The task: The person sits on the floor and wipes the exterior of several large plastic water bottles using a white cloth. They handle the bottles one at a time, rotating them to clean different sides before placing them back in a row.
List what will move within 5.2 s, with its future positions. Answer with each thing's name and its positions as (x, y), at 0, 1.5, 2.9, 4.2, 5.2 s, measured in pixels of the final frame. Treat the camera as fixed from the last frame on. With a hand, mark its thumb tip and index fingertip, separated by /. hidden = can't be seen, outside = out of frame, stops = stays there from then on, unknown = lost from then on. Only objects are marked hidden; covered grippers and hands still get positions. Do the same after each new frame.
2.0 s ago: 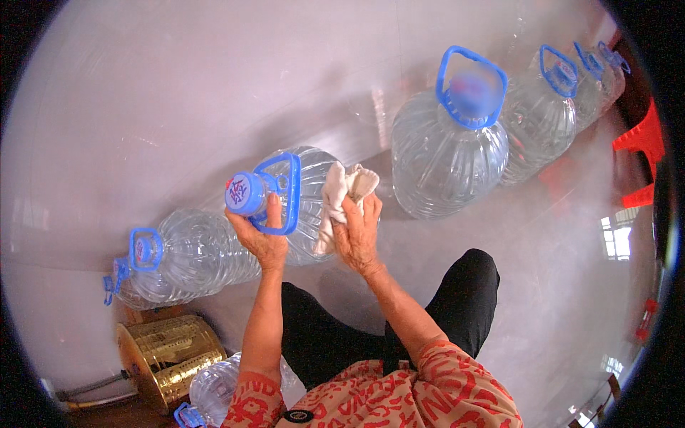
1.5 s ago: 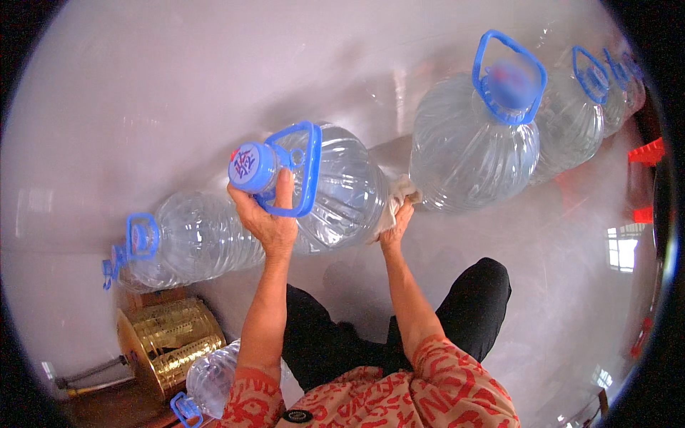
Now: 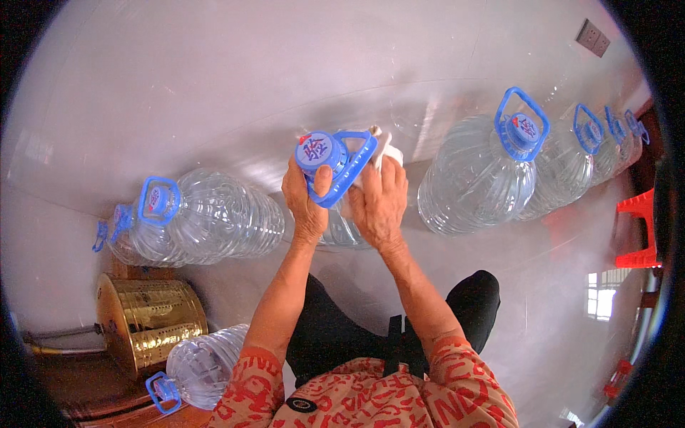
white cloth: (383, 153) (321, 247) (318, 129) (296, 191) (320, 201)
large clear water bottle with blue cap: (342, 193) (340, 200) (316, 208) (313, 207) (316, 200)
left hand: (325, 164)/(311, 147) (352, 200)/(319, 151) (327, 143)/(318, 130) (343, 203)/(332, 171) (321, 201)/(326, 197)
right hand: (351, 187)/(360, 163) (325, 271)/(313, 258) (332, 168)/(329, 141) (344, 172)/(342, 145) (336, 154)/(332, 128)

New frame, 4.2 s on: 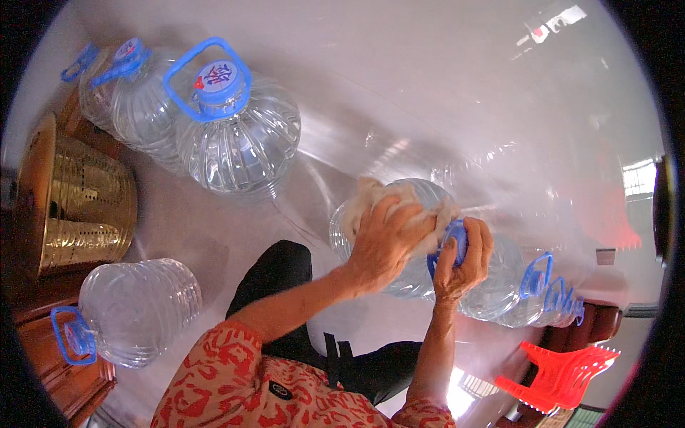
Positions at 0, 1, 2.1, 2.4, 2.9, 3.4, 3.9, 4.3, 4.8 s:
white cloth: (380, 203) (341, 196) (401, 175) (366, 180) (346, 194) (454, 203) (437, 191) (379, 186) (339, 209)
large clear water bottle with blue cap: (398, 238) (403, 232) (410, 232) (405, 232) (414, 232) (416, 255) (419, 250) (415, 251) (424, 239)
left hand: (417, 248)/(437, 223) (345, 198)/(346, 196) (394, 184)/(397, 175) (364, 183)/(368, 179) (347, 197)/(349, 192) (449, 229)/(458, 222) (436, 196)/(431, 200) (389, 196)/(389, 194) (351, 189)/(351, 186)
right hand: (454, 239)/(471, 220) (457, 218)/(472, 199) (467, 214)/(479, 196) (463, 219)/(476, 199) (448, 221)/(467, 203) (441, 250)/(466, 231) (445, 268)/(465, 249) (444, 267)/(465, 248) (441, 222)/(465, 206)

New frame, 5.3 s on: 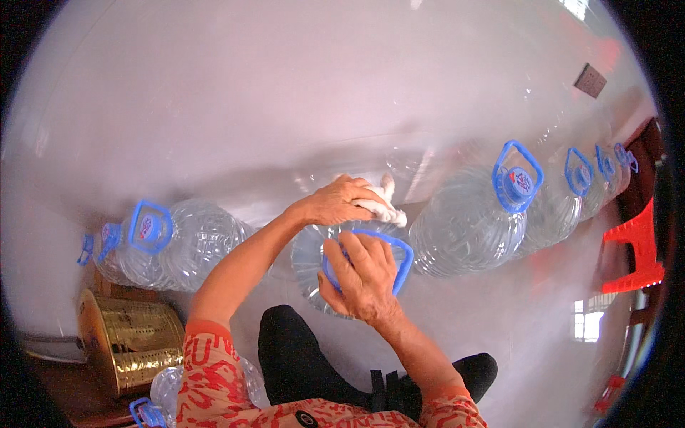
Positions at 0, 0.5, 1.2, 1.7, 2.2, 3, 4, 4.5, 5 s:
white cloth: (380, 203) (391, 207) (327, 248) (284, 273) (326, 315) (518, 220) (513, 199) (500, 189) (513, 220)
large clear water bottle with blue cap: (345, 257) (359, 251) (355, 245) (352, 242) (353, 238) (364, 233) stops
left hand: (369, 217)/(385, 209) (382, 202)/(382, 209) (309, 226)/(317, 225) (280, 245)/(285, 235) (315, 303)/(306, 277) (478, 216)/(467, 183) (474, 211)/(456, 179) (475, 227)/(454, 195) (457, 232)/(437, 208)
right hand: (327, 273)/(329, 244) (325, 279)/(332, 250) (307, 260)/(321, 227) (317, 232)/(327, 203) (297, 221)/(309, 190) (484, 235)/(508, 223) (501, 224)/(509, 210) (500, 189)/(500, 175) (492, 234)/(502, 215)

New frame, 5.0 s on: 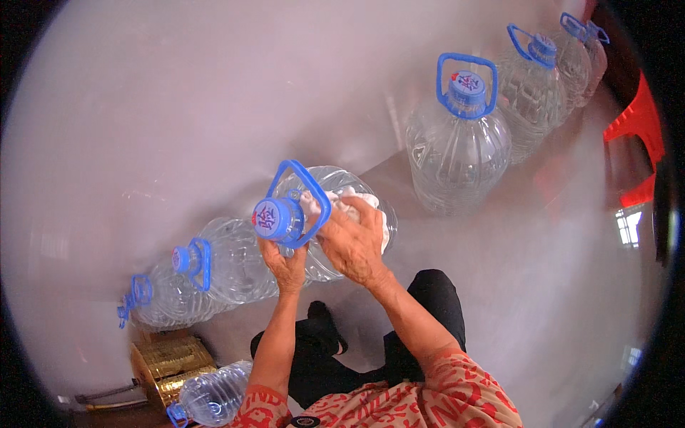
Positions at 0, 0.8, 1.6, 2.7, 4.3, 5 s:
white cloth: (353, 205) (380, 206) (323, 162) (366, 192) (364, 164) (352, 172)
left hand: (306, 236)/(279, 220) (302, 221)/(277, 205) (303, 235)/(281, 219) (289, 244)/(276, 233) (305, 238)/(282, 221) (316, 245)/(285, 226)
right hand: (323, 234)/(318, 213) (395, 195)/(389, 188) (327, 168)/(324, 159) (373, 206)/(370, 194) (370, 180)/(370, 159) (294, 192)/(282, 185)

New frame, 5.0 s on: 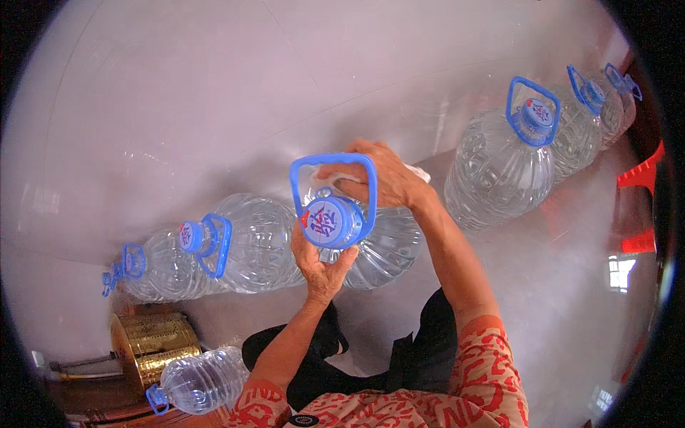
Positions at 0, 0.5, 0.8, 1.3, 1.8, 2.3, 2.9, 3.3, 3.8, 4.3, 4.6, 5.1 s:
white cloth: (412, 174) (358, 168) (383, 191) (369, 160) (413, 189) (428, 196) (435, 185) (389, 267) (349, 263) (348, 226) (358, 222) (362, 158)
large clear water bottle with blue cap: (364, 230) (367, 229) (367, 230) (366, 232) (369, 228) (378, 232) (385, 235) (379, 231) (360, 229) (365, 220) (364, 226) (355, 234)
left hand: (356, 246)/(323, 220) (357, 239)/(331, 215) (359, 248)/(326, 220) (349, 263)/(318, 235) (348, 261)/(319, 236) (352, 242)/(327, 221) (370, 222)/(358, 177) (343, 221)/(346, 182) (337, 262)/(342, 253) (378, 235)/(358, 207) (382, 232)/(364, 203) (356, 154)/(358, 151)
right hand: (343, 184)/(329, 173) (362, 175)/(359, 159) (381, 241)/(372, 208) (376, 163)/(366, 158) (413, 184)/(411, 182) (436, 206)/(430, 193) (416, 216)/(424, 193) (349, 280)/(341, 265) (364, 264)/(352, 248) (364, 177)/(363, 150) (381, 187)/(379, 162) (376, 201)/(373, 174)

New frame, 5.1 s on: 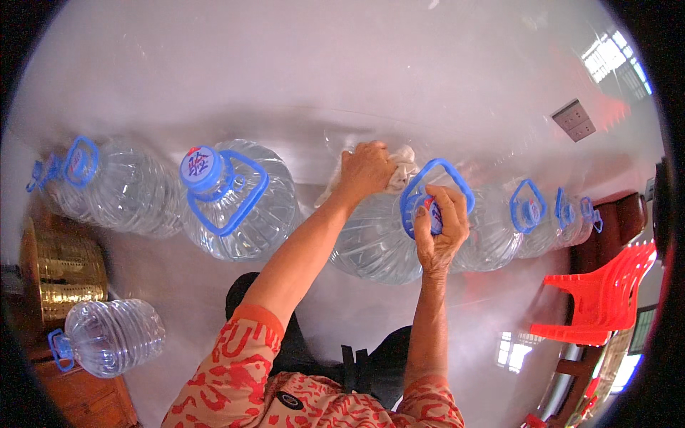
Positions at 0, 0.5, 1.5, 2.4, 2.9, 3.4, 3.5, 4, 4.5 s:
white cloth: (391, 169) (369, 201) (329, 217) (372, 222) (353, 190) (323, 235) (328, 234) (368, 185) (394, 192)
large clear water bottle with blue cap: (385, 230) (393, 238) (384, 230) (389, 239) (390, 228) (386, 227) (389, 228) (395, 258) (397, 255)
left hand: (391, 163)/(387, 161) (395, 224)/(394, 201) (331, 211)/(325, 206) (407, 239)/(392, 209) (350, 177)/(357, 179) (310, 224)/(315, 218) (315, 222)/(321, 219) (438, 213)/(431, 206) (394, 191)/(399, 188)
right hand: (423, 210)/(430, 190) (429, 219)/(438, 198) (436, 226)/(446, 208) (446, 220)/(454, 201) (435, 206)/(443, 187) (437, 214)/(447, 194) (436, 218)/(446, 197) (423, 259)/(438, 236) (419, 281)/(433, 260)

